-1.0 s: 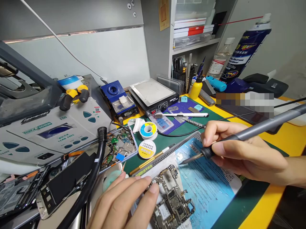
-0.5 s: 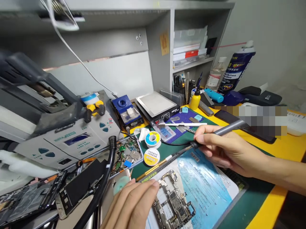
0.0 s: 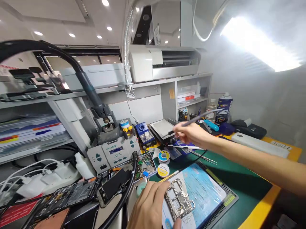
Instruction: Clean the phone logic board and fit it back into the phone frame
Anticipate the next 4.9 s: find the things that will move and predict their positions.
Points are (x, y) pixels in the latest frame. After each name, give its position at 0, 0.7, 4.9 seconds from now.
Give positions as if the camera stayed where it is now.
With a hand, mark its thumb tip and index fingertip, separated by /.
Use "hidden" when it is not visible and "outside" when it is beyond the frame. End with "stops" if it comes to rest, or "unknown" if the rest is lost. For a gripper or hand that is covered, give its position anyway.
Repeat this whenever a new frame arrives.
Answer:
grey soldering iron: (185, 125) (142, 125) (144, 128)
white toothbrush: (187, 148) (187, 148) (195, 183)
right hand: (169, 129)/(169, 130) (137, 126)/(140, 125) (201, 175)/(207, 184)

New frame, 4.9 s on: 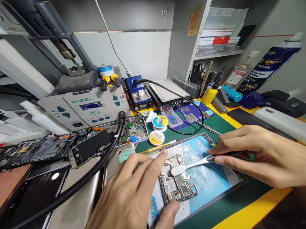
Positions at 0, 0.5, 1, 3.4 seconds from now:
white toothbrush: (201, 163) (209, 149) (215, 138) (187, 133)
left hand: (163, 189)/(168, 151) (163, 189)/(168, 153) (168, 191)/(169, 157) outside/(149, 207)

